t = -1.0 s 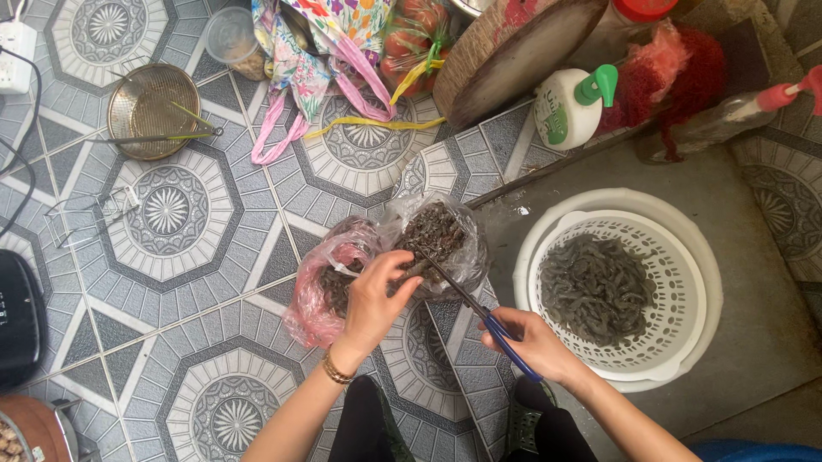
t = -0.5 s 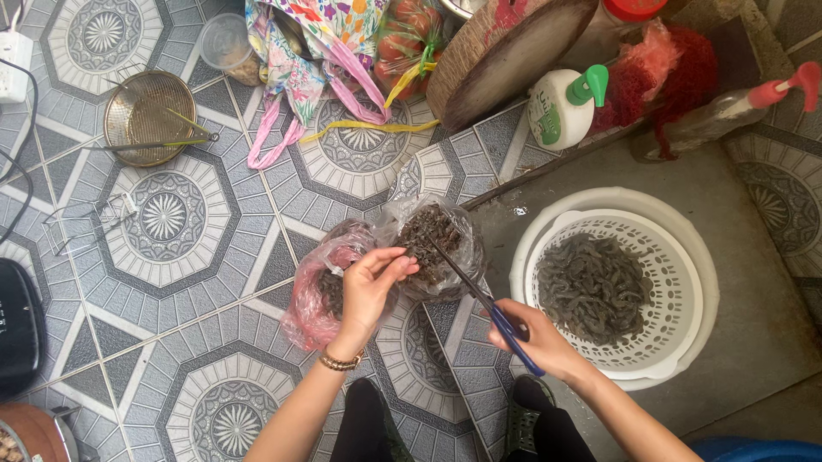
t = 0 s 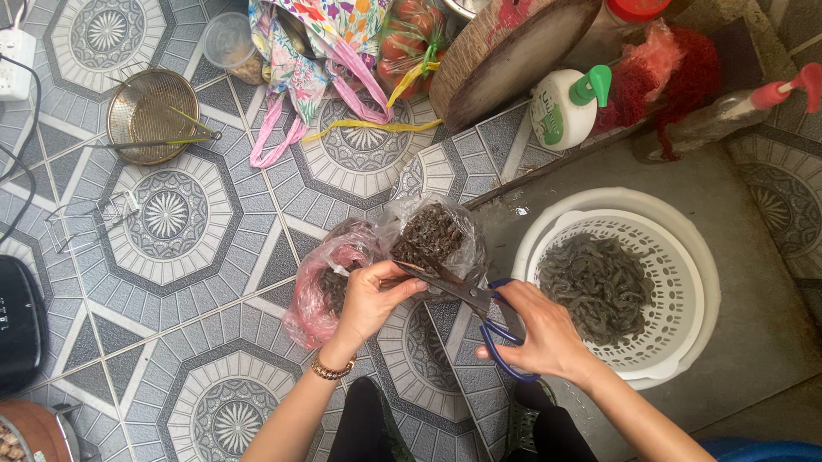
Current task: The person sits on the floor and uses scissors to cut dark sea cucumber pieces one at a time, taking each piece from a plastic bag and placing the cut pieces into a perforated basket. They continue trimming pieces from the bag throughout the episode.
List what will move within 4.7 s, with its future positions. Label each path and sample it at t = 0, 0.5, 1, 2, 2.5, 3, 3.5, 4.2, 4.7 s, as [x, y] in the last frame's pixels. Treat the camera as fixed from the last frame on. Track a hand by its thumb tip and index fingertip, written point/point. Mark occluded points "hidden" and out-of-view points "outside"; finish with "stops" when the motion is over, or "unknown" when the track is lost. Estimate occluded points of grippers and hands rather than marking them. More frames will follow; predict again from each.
blue-handled scissors: [478, 303] [473, 309] [474, 311] [493, 303] [481, 303] [470, 328] [476, 316] [494, 307] [480, 305]
small dark sea cucumber piece: hidden hidden hidden hidden hidden [393, 268] [405, 262] [412, 258] [412, 270]
left hand: [418, 285]/[419, 277] [408, 278]/[407, 269] [411, 278]/[406, 266] [349, 278]/[350, 272] [339, 300]/[335, 289] [377, 273]/[376, 264] [401, 270]/[399, 260] [403, 272]/[409, 258] [409, 281]/[408, 270]
right hand: [480, 354]/[499, 294] [475, 359]/[490, 304] [474, 358]/[489, 306] [494, 323]/[496, 321] [478, 324]/[484, 324] [474, 366]/[475, 341] [477, 354]/[480, 330] [492, 329]/[493, 330] [483, 353]/[496, 307]

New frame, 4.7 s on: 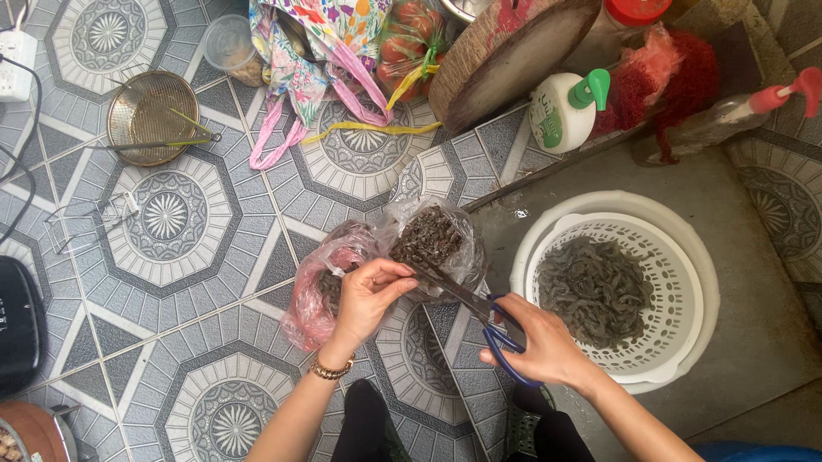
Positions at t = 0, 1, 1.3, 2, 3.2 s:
blue-handled scissors: [479, 308] [474, 316] [476, 313] [500, 308] [467, 334]
left hand: [409, 283]/[407, 272] [411, 286]/[404, 272] [410, 282]/[402, 272] [374, 274]/[374, 267] [376, 273]/[374, 268]
right hand: [482, 356]/[495, 310] [474, 368]/[491, 312] [479, 348]/[492, 320] [497, 328]/[502, 324] [472, 375]/[471, 339]

